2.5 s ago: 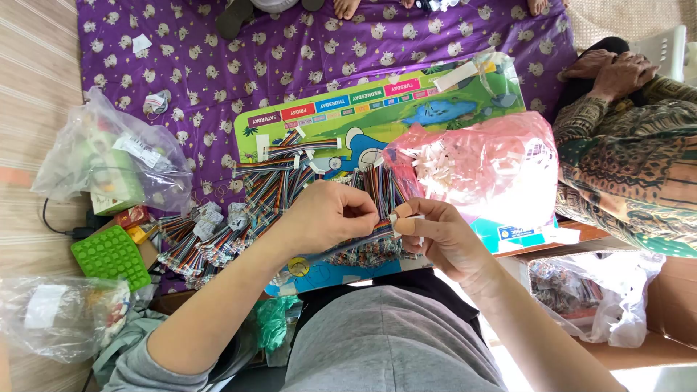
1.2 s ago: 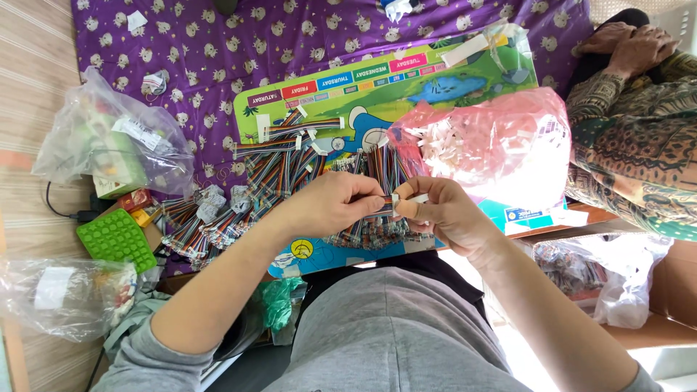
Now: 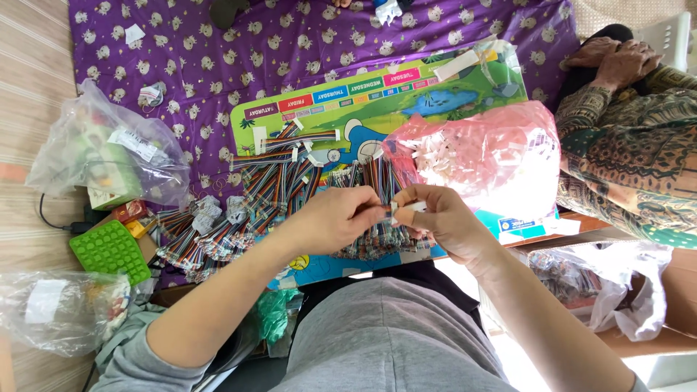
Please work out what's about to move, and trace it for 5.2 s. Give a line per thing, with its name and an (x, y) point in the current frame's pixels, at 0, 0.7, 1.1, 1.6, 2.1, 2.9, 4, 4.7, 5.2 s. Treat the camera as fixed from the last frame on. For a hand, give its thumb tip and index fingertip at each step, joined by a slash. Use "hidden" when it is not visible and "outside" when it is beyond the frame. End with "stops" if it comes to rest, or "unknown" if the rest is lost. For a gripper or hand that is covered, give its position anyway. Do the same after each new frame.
multicolored ribbon cable: (365, 218) (363, 210) (367, 207) (362, 214) (277, 147) (296, 137) stops
multicolored ribbon cable: hidden hidden hidden hidden hidden (376, 196) (357, 243) (354, 247) (347, 247)
small white plastic connector: (394, 207) (383, 206) (386, 202) (381, 207) (363, 182) (334, 142) stops
left hand: (377, 211)/(373, 224) (370, 214)/(371, 233) (370, 206)/(370, 217) (369, 217)/(366, 228) (371, 216)/(353, 213) (370, 224)/(374, 221) (387, 209)/(389, 211) (382, 213)/(383, 216) (374, 208)/(380, 214)
right hand: (396, 214)/(393, 213) (387, 210)/(384, 208) (390, 208)/(386, 206) (383, 211)/(383, 209) (401, 209)/(393, 221) (384, 234)/(379, 239) (371, 185)/(365, 190) (378, 187)/(374, 197) (378, 180)/(369, 210)

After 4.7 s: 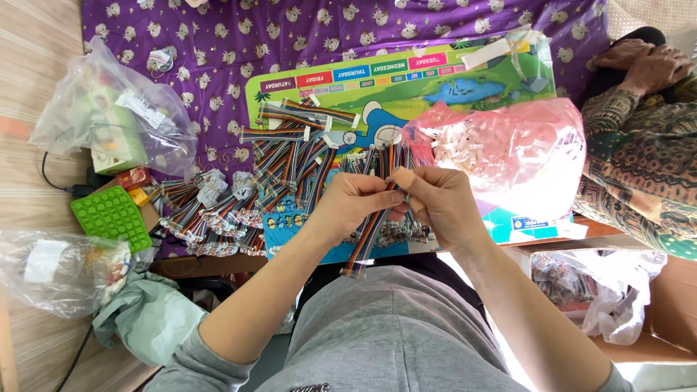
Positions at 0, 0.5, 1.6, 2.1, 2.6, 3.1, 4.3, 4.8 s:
multicolored ribbon cable: (370, 231) (364, 230) (358, 228) (359, 232) (345, 223) (347, 226) (346, 227) (372, 204)
small white plastic connector: hidden hidden (399, 193) (401, 213) (411, 208) (408, 208) (403, 208) (400, 198)
left hand: (403, 198)/(404, 201) (395, 192)/(400, 199) (397, 217)/(402, 222) (401, 235)/(403, 238) (397, 224)/(396, 228) (394, 222)/(395, 230) (395, 219)/(398, 232) (391, 207)/(390, 228)
right hand: (400, 171)/(394, 181) (402, 163)/(389, 194) (414, 195)/(402, 193) (413, 220)/(400, 211) (420, 218)/(412, 201) (419, 218)/(410, 203) (403, 217)/(404, 208) (399, 204)/(403, 197)

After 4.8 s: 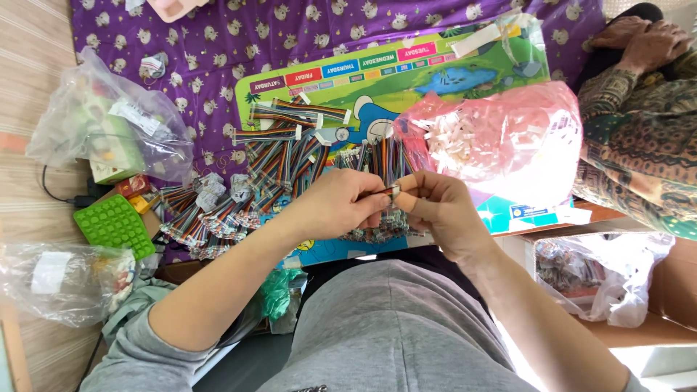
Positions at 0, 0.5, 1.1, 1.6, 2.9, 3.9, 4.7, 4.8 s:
multicolored ribbon cable: (365, 198) (368, 196) (351, 222) (360, 215) (312, 148) (295, 142) stops
multicolored ribbon cable: hidden hidden hidden hidden hidden (398, 183) (380, 162) (381, 154)
small white plastic connector: (395, 191) (392, 187) (404, 186) (401, 187) hidden (331, 129) stops
left hand: (384, 200)/(384, 222) (380, 196)/(375, 211) (384, 186)/(382, 194) (384, 183)/(381, 197) (349, 145)/(349, 152) (393, 211)/(388, 215) (389, 176)/(404, 170) (401, 186)/(409, 178)
right hand: (394, 197)/(397, 190) (391, 196)/(393, 189) (407, 195)/(405, 185) (404, 194)/(403, 187) (398, 193)/(401, 189) (405, 213)/(401, 213) (392, 206)/(396, 216) (394, 205)/(399, 217)

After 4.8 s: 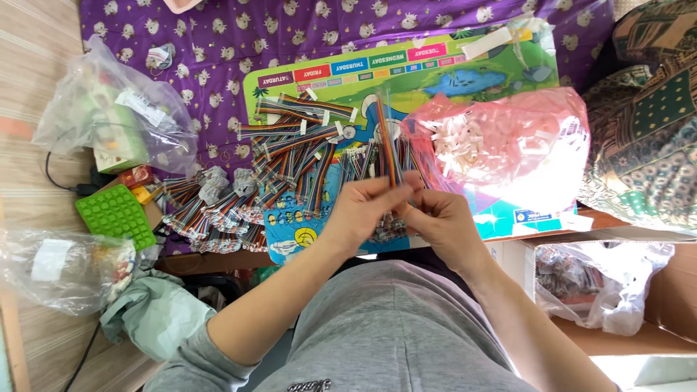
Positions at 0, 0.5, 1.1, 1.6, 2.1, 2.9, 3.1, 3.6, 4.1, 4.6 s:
multicolored ribbon cable: (389, 155) (383, 186) (384, 193) (370, 223) (368, 228) (367, 214) (370, 207) (365, 238) (379, 195) (396, 169)
left hand: (408, 187)/(416, 180) (384, 142)/(395, 140) (402, 155)/(412, 147) (412, 185)/(413, 191) (408, 189)/(412, 193) (395, 181)/(400, 182) (398, 189)/(403, 190) (400, 209)/(405, 210) (387, 156)/(394, 153) (401, 197)/(405, 192)
right hand: (399, 206)/(405, 219) (404, 224)/(397, 210) (375, 238)/(396, 255) (398, 170)/(398, 165) (417, 157)/(402, 187) (418, 165)/(397, 164) (415, 175)/(397, 164) (402, 190)/(392, 195) (371, 245)/(371, 248) (390, 214)/(411, 242)

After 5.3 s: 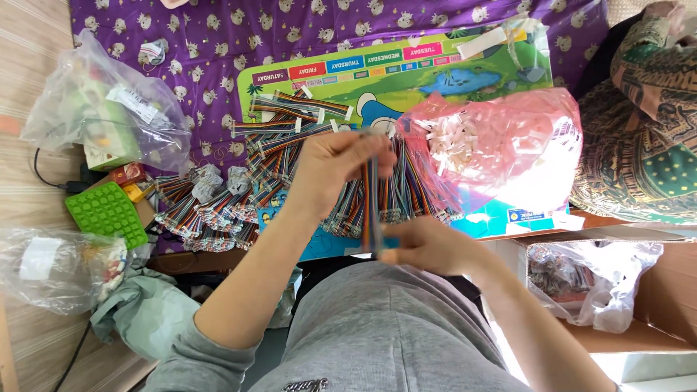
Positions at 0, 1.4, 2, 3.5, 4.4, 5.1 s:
multicolored ribbon cable: (372, 196) (373, 229) (365, 231) (347, 238) (340, 233) (335, 233)
left hand: (381, 139)/(389, 143) (398, 190)/(404, 192) (397, 192)/(402, 194) (394, 222)/(399, 227) (391, 232)/(394, 235) (389, 235)/(393, 239)
right hand: (370, 249)/(372, 248) (418, 172)/(409, 181) (404, 174)/(399, 174) (403, 217)/(398, 214) (416, 222)/(407, 209) (412, 225)/(401, 210)

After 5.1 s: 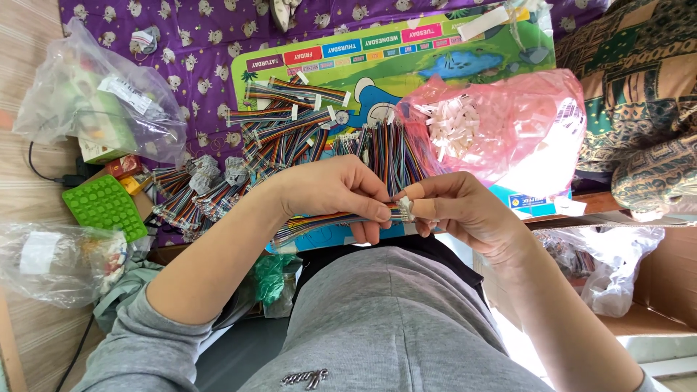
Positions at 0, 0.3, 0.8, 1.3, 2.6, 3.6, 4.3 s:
multicolored ribbon cable: (332, 220) (334, 222) (332, 223) (330, 225) (350, 215) (368, 192) (365, 210)
small white plastic connector: (405, 205) (404, 204) (398, 204) (398, 201) (394, 197) (392, 182) (392, 193)
left hand: (387, 221)/(392, 225) (386, 217)/(392, 223) (384, 217)/(392, 224) (387, 218)/(391, 226) (378, 209)/(384, 222) (382, 189)/(379, 205) (374, 196)/(377, 215)
right hand: (410, 211)/(399, 196) (412, 210)/(401, 195) (406, 210)/(400, 198) (407, 206)/(400, 197) (395, 204)/(394, 197) (392, 188)/(393, 185) (392, 200)/(393, 191)

